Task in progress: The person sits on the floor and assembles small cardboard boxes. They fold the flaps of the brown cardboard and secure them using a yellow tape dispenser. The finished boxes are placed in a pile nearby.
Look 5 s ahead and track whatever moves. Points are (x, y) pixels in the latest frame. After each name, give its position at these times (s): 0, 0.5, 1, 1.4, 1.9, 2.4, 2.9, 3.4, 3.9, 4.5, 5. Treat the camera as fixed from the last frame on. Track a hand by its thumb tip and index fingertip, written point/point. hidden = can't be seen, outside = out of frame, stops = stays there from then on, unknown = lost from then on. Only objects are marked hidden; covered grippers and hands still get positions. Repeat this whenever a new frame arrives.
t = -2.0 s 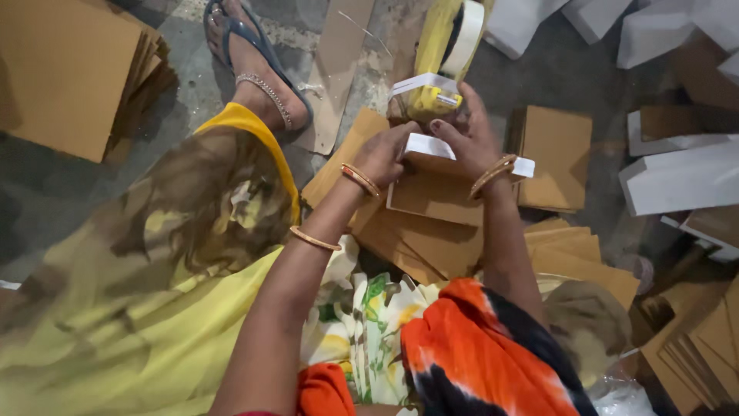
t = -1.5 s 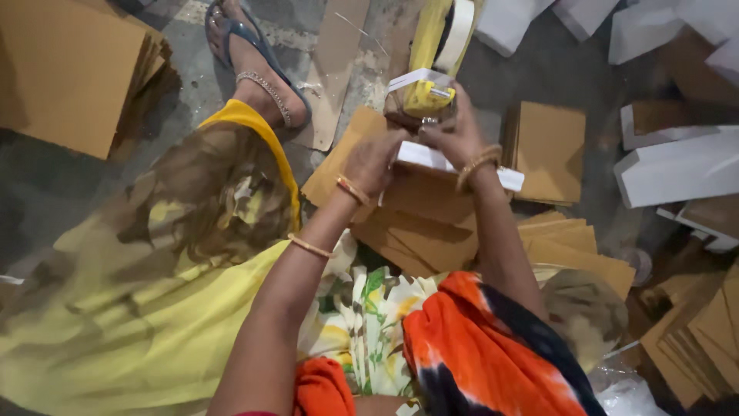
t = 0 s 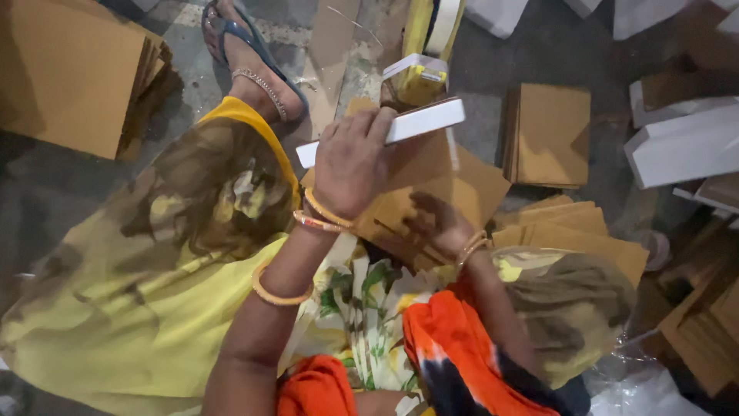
white and brown cardboard box: (390, 141) (380, 155) (376, 151) (382, 156) (378, 153) (383, 162) (380, 165) (423, 176) (427, 170) (445, 163) (441, 171)
left hand: (384, 152)/(388, 116) (380, 146)/(387, 118) (379, 139)/(387, 113) (381, 141)/(388, 117) (383, 141)/(393, 114) (384, 157)/(394, 133) (385, 164)/(394, 135) (371, 151)/(382, 130) (377, 141)/(395, 125) (416, 149)/(411, 121) (403, 159)/(407, 133)
right hand: (412, 226)/(415, 194) (454, 70)/(450, 68) (421, 168)/(421, 167) (432, 158)/(441, 156) (435, 111)/(448, 78) (430, 138)/(443, 94) (435, 159)/(441, 131) (498, 157)/(484, 131) (446, 110)/(443, 108) (411, 168)/(405, 163) (451, 140)/(460, 115)

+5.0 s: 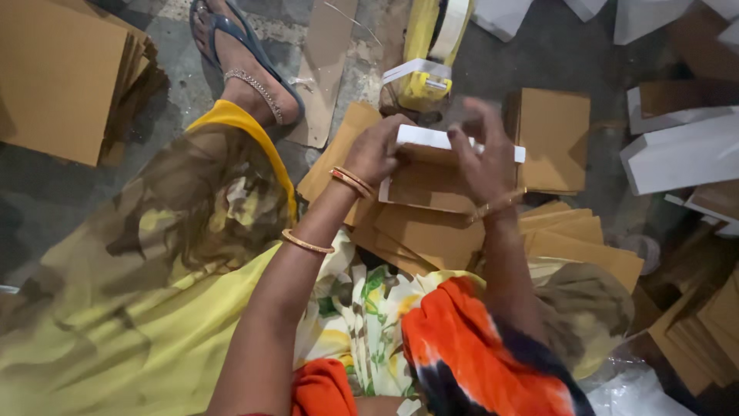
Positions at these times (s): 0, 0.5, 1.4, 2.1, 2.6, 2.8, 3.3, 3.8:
white and brown cardboard box: (445, 170) (441, 171) (437, 194) (441, 193) (486, 159) (238, 97) hidden hidden
left hand: (405, 157)/(410, 130) (389, 140)/(402, 111) (398, 172)/(398, 154) (414, 181)/(402, 131) (395, 195)/(387, 159) (394, 192)/(388, 171) (400, 191)/(400, 164) (444, 196)/(468, 145)
right hand: (455, 139)/(466, 112) (419, 106)/(438, 58) (436, 160)/(451, 123) (446, 196)/(450, 162) (514, 159)/(524, 132) (376, 161)/(405, 64) (516, 144)/(552, 116) (548, 109)/(580, 90)

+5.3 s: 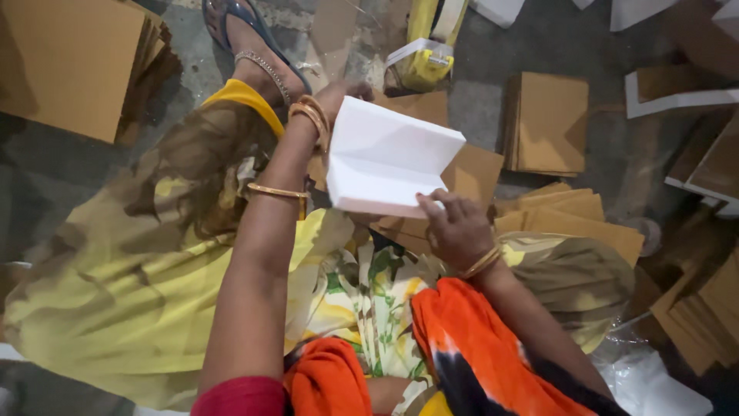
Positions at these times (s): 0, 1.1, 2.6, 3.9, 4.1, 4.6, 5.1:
white folded box blank: (390, 158) (414, 166) (422, 149) (396, 161) (398, 161) stops
brown cardboard insert sheet: (552, 122) (552, 122) (571, 109) (392, 180) (396, 179) (406, 178) (405, 177)
left hand: (369, 101)/(375, 98) (395, 160)/(410, 133) (424, 153)/(428, 129) (431, 146)/(416, 141) (412, 154)/(415, 128) (419, 156)/(414, 135) (406, 150)/(415, 132)
right hand: (433, 218)/(422, 195) (468, 169)/(489, 122) (542, 118)/(555, 109) (395, 226)/(390, 185) (387, 209)/(386, 174) (485, 148)/(480, 122) (447, 165)/(451, 134)

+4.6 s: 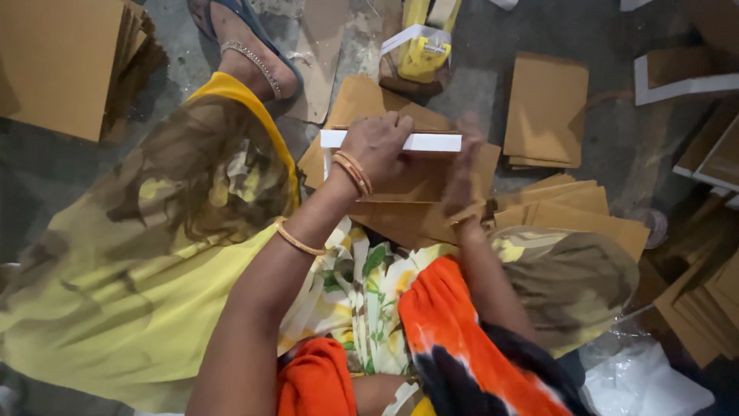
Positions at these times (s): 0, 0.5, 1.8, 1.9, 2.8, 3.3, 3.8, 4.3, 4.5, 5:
white folded box blank: (393, 158) (391, 155) (377, 133) (379, 134) (382, 134) (378, 135) (383, 139) (391, 147) (390, 147) (413, 141)
brown cardboard insert sheet: (395, 177) (394, 176) (378, 156) (381, 157) (384, 158) (384, 159) (387, 161) (391, 170) (391, 170) (409, 160)
left hand: (408, 154)/(401, 132) (394, 148)/(403, 130) (393, 122)/(392, 109) (388, 119)/(392, 106) (385, 124)/(391, 106) (387, 124)/(394, 109) (393, 129)/(400, 110) (396, 139)/(408, 125) (396, 141)/(407, 123) (375, 123)/(384, 101)
right hand: (475, 145)/(470, 118) (437, 162)/(441, 130) (430, 139)/(428, 138) (426, 140)/(425, 138) (433, 140)/(438, 144) (454, 93)/(465, 59) (432, 100)/(444, 59) (447, 123)/(449, 106) (449, 148)/(453, 125) (462, 140)/(465, 129)

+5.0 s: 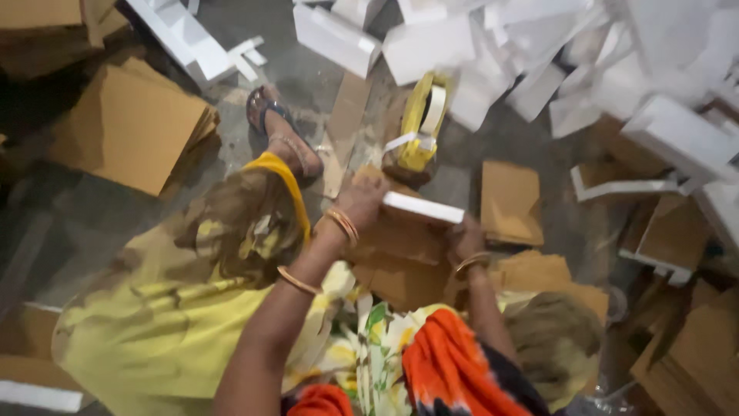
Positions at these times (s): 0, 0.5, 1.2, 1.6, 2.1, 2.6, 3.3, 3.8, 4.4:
white folded box blank: (406, 220) (409, 226) (407, 223) (421, 219) (435, 219) (434, 215) (429, 229) (428, 239) (428, 239)
brown cardboard insert sheet: (403, 235) (403, 241) (402, 238) (414, 234) (429, 234) (426, 231) (421, 243) (423, 254) (420, 255)
left hand: (377, 202)/(385, 186) (361, 217)/(367, 187) (368, 217)/(367, 193) (379, 215)/(387, 189) (402, 207)/(407, 191) (397, 206)/(400, 189) (385, 219)/(397, 190) (383, 233)/(391, 203) (403, 231)/(410, 209)
right hand: (446, 222)/(448, 214) (445, 232)/(446, 215) (454, 154)/(449, 156) (429, 191)/(427, 188) (405, 224)/(401, 215) (430, 212)/(430, 211) (415, 194)/(435, 157) (410, 205)/(409, 190) (411, 205)/(406, 190)

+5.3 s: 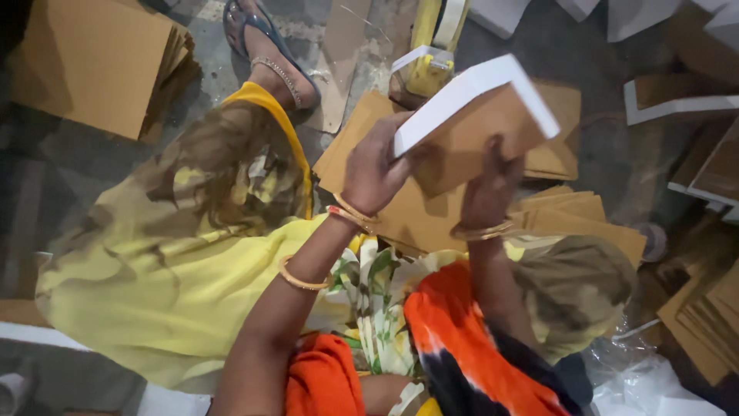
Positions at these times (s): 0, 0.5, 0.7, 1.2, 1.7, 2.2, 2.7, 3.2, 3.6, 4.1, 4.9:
white folded box blank: (473, 116) (385, 149) (386, 152) (394, 132) (394, 138) (391, 138) (392, 153) (395, 167) (419, 165) (426, 162) (453, 152)
brown cardboard insert sheet: (476, 139) (388, 167) (389, 171) (393, 153) (396, 159) (396, 159) (392, 172) (393, 188) (412, 182) (420, 178) (447, 170)
left hand: (419, 153)/(408, 119) (380, 137)/(385, 123) (379, 141)/(384, 128) (388, 120)/(392, 90) (387, 132)/(391, 108) (392, 133)/(395, 108) (389, 145)/(399, 123) (389, 152)/(402, 140) (376, 146)/(385, 124) (378, 149)/(386, 125) (423, 137)/(415, 119)
right hand: (493, 148)/(498, 134) (476, 117)/(477, 103) (459, 60)/(452, 66) (433, 151)/(432, 148) (441, 151)/(453, 140) (436, 99)/(449, 68) (435, 128)/(455, 81) (452, 138)/(460, 121) (463, 174)/(466, 148) (453, 57)/(448, 60) (415, 161)/(411, 158)

